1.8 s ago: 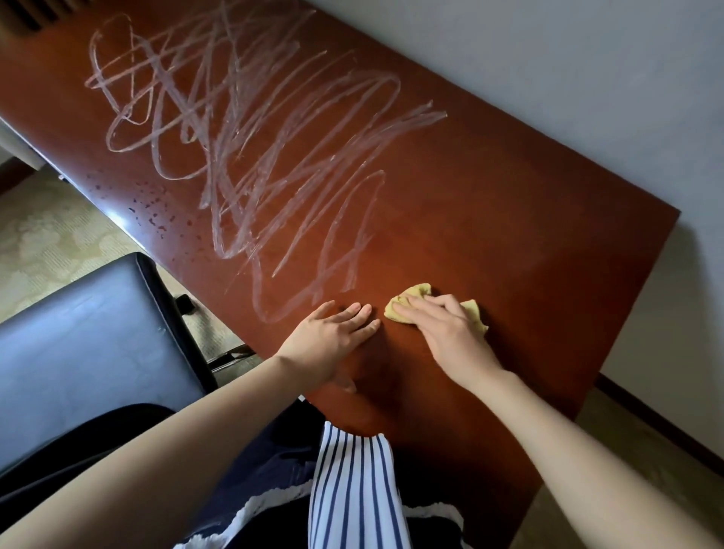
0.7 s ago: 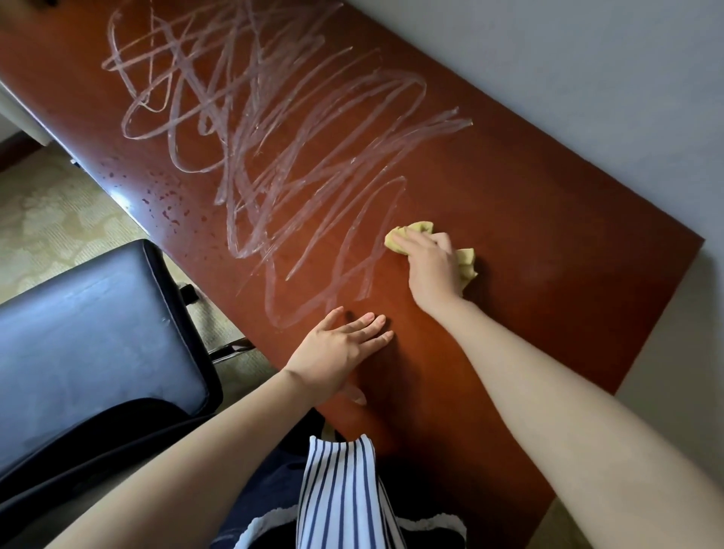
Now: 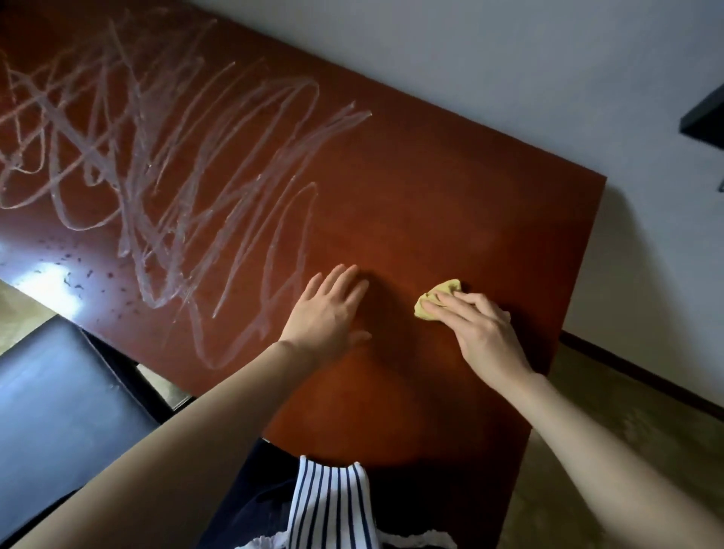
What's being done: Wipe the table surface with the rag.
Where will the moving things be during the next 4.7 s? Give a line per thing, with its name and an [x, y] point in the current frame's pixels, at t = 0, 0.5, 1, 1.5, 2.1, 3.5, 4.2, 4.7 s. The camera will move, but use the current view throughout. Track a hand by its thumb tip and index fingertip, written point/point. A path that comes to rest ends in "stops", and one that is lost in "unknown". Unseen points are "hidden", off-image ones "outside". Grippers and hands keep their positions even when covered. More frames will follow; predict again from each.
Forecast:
yellow rag: [443, 301] [492, 215] [420, 223] [475, 240] [489, 162] [482, 135] [432, 241] [492, 193]
left hand: [375, 328]/[368, 269] [392, 313]/[360, 227] [392, 317]/[363, 225] [388, 330]/[365, 223] stops
right hand: [458, 325]/[431, 301] [491, 223]/[478, 201] [419, 235]/[392, 213] [487, 258]/[466, 240] [486, 162]/[474, 137] [476, 127]/[460, 114] [424, 256]/[401, 244] [498, 206]/[482, 190]

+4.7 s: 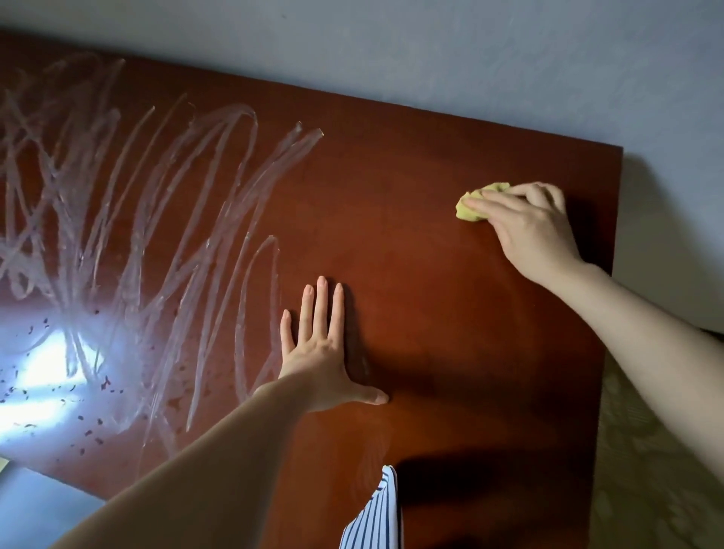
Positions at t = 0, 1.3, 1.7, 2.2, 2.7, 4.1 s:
yellow rag: [484, 201] [459, 266] [468, 166] [360, 198] [475, 264] [404, 309]
right hand: [495, 216]/[472, 200] [478, 281]/[443, 273] [467, 173]/[451, 152] [347, 206]/[321, 190] [481, 282]/[450, 263] [383, 315]/[356, 291]

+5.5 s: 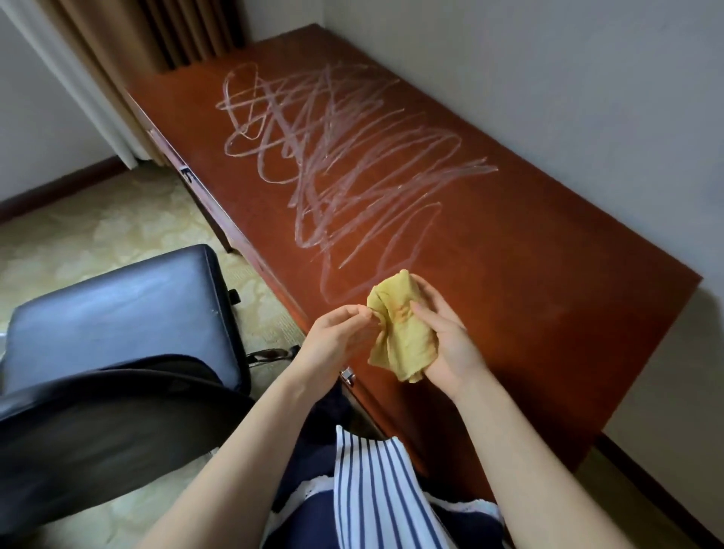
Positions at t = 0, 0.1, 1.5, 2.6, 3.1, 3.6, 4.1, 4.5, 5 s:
yellow rag: [400, 325] [403, 323] [380, 340] [369, 322] [433, 312] [359, 268] [351, 331] [396, 287] [322, 248]
left hand: [372, 313]/[379, 317] [373, 309]/[377, 311] [339, 333]/[307, 293] [345, 357]/[300, 281] [311, 353]/[301, 281] [309, 336]/[301, 281] [322, 336]/[299, 282] [306, 302]/[303, 284] [266, 308]/[259, 275]
right hand: [408, 305]/[404, 276] [416, 303]/[411, 275] [367, 376]/[368, 337] [374, 352]/[353, 329] [450, 341]/[425, 317] [355, 278]/[346, 259] [365, 356]/[339, 341] [407, 306]/[389, 286] [317, 262]/[304, 244]

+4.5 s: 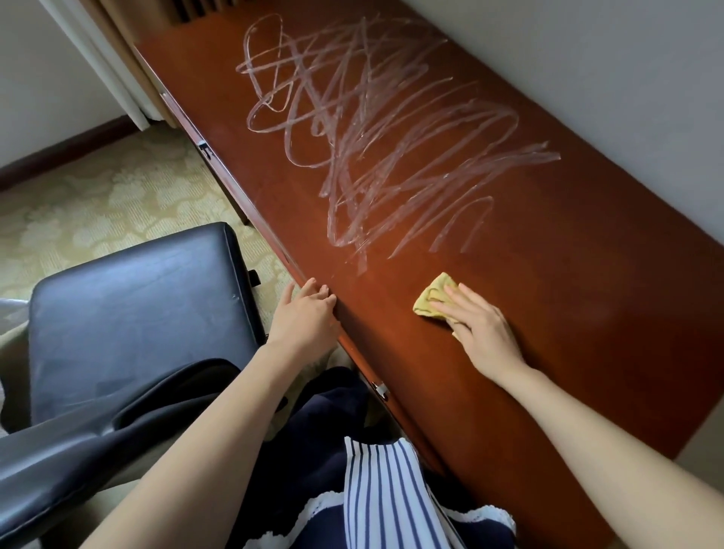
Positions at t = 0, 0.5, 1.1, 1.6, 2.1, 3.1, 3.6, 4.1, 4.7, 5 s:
yellow rag: [440, 299] [357, 248] [427, 321] [486, 236] [413, 273] [524, 215] [438, 268] [539, 308] [571, 208] [500, 188]
left hand: [340, 312]/[336, 290] [297, 317]/[288, 278] [381, 296]/[344, 253] [418, 327]/[368, 256] [417, 340]/[366, 256] [418, 344]/[368, 256] [416, 342]/[367, 256] [461, 297]/[444, 228] [479, 298]/[479, 222] [475, 300]/[481, 220]
right hand: [451, 321]/[432, 297] [352, 264]/[337, 243] [446, 349]/[418, 325] [487, 254]/[474, 230] [408, 292]/[389, 271] [520, 229]/[513, 204] [445, 285]/[418, 265] [551, 344]/[526, 308] [574, 223]/[562, 197] [502, 198]/[481, 176]

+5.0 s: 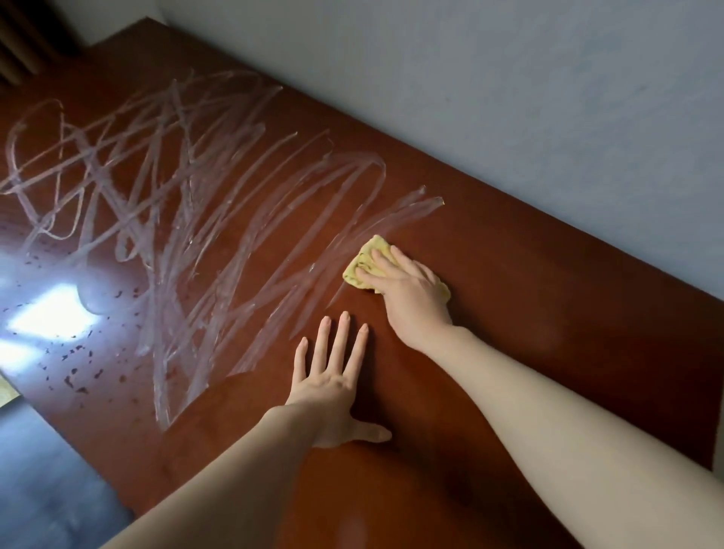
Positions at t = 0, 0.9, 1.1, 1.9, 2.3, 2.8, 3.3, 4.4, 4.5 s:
yellow rag: [382, 267] [516, 240] [491, 208] [428, 324] [483, 238] [421, 176] [412, 319] [440, 275] [434, 306]
right hand: [389, 278]/[356, 257] [528, 262]/[504, 236] [491, 225]/[477, 199] [448, 350]/[416, 331] [493, 263]/[472, 235] [420, 193]/[405, 172] [422, 345]/[390, 325] [415, 295]/[410, 265] [411, 332]/[404, 301]

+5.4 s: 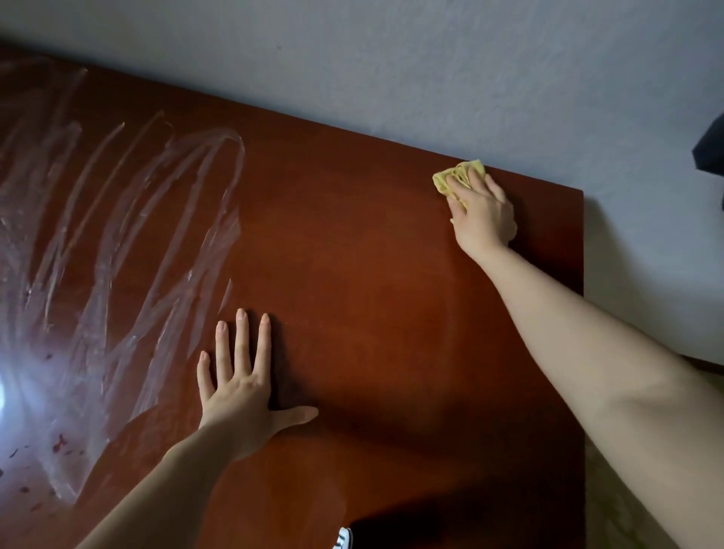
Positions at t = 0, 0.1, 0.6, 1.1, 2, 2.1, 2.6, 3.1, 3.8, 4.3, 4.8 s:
yellow rag: [465, 185] [445, 173] [347, 291] [342, 315] [244, 266] [232, 299] [243, 487] [201, 523] [99, 506] [90, 513] [83, 520]
left hand: [322, 408]/[260, 313] [321, 408]/[259, 312] [323, 408]/[260, 312] [328, 407]/[260, 314] [230, 396]/[237, 368] [216, 419]/[223, 393] outside/[94, 537] outside outside outside outside
right hand: [453, 195]/[451, 174] [428, 183]/[426, 164] [337, 322]/[316, 299] [366, 331]/[325, 322] [237, 292]/[212, 270] [231, 327]/[199, 307] [254, 516]/[204, 523] [219, 540]/[150, 548] [123, 519]/[44, 527] [117, 531]/[48, 530] outside/[47, 527]

